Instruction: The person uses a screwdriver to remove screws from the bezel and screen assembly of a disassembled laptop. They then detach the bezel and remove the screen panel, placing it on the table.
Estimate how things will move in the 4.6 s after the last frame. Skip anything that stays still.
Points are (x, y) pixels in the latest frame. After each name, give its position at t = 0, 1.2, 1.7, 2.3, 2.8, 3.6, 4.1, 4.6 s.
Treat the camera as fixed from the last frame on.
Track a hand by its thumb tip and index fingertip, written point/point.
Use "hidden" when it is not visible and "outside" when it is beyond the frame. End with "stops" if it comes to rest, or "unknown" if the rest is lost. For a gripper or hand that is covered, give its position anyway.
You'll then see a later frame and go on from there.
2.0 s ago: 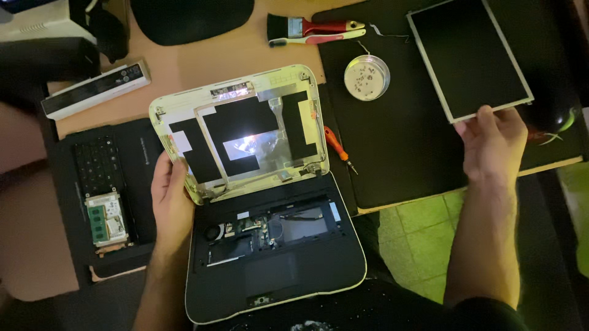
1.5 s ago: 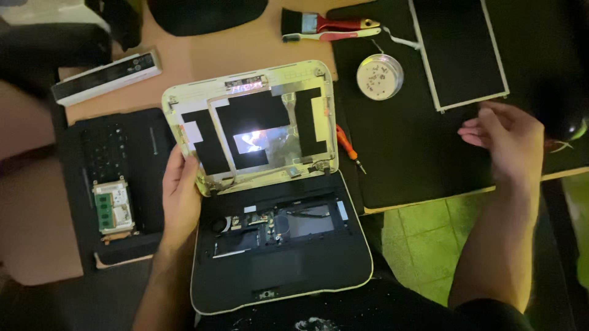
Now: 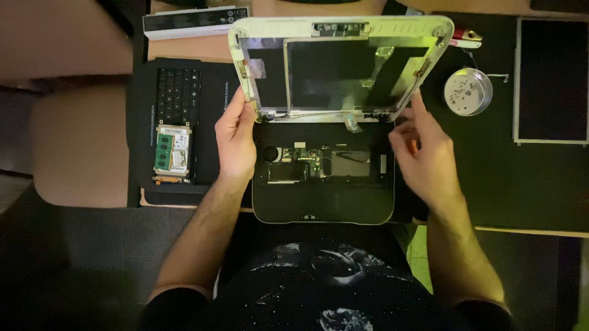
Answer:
orange-handled screwdriver: (414, 147) (414, 147) (414, 147) (414, 147) (414, 147) (413, 148) (446, 139) (430, 137)
left hand: (249, 105)/(244, 82) (317, 150)/(313, 112) (327, 167)/(310, 106) (333, 152)/(304, 98) (331, 150)/(305, 101) (343, 194)/(339, 161) (352, 191)/(347, 144) (359, 186)/(349, 141)
right hand: (397, 137)/(418, 94) (313, 155)/(335, 111) (303, 166)/(332, 108) (305, 162)/(344, 101) (308, 161)/(337, 107) (407, 153)/(421, 148) (429, 142)/(444, 124) (422, 135)/(420, 134)

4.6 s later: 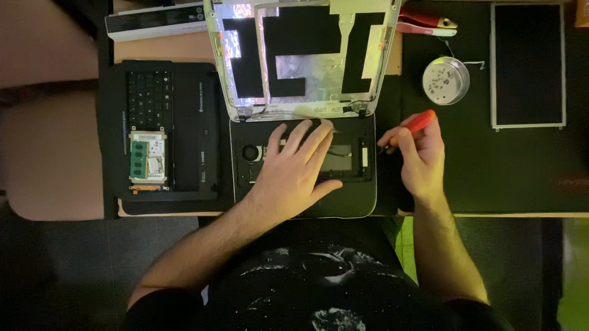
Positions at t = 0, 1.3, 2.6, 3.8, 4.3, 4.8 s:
orange-handled screwdriver: (410, 128) (411, 130) (423, 134) (400, 127) (419, 128) (413, 141)
left hand: (342, 182)/(329, 136) (332, 210)/(325, 165) (330, 198)/(323, 155) (327, 194)/(319, 160) stops
right hand: (402, 125)/(401, 125) (403, 129)/(401, 128) (399, 130)/(431, 122) (383, 133)/(395, 123) (392, 130)/(421, 127) (393, 140)/(401, 129)

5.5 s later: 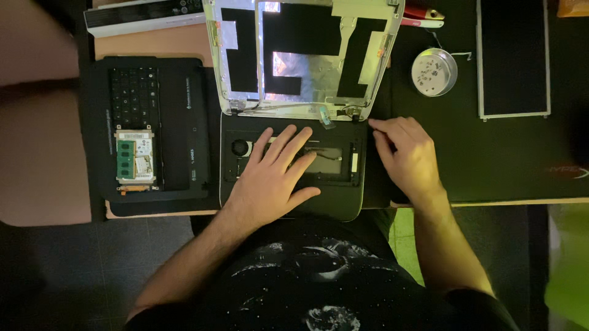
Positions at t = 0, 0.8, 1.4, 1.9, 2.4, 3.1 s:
orange-handled screwdriver: (394, 144) (382, 158) (390, 156) (388, 153) (402, 143) (400, 142)
left hand: (320, 191)/(310, 155) (280, 215)/(280, 188) (284, 203)/(284, 170) (290, 201)/(281, 167) stops
right hand: (376, 130)/(369, 123) (379, 161)/(370, 150) (377, 147)/(374, 141) (382, 149)/(375, 144) (377, 139)/(396, 124) (374, 138)/(389, 138)

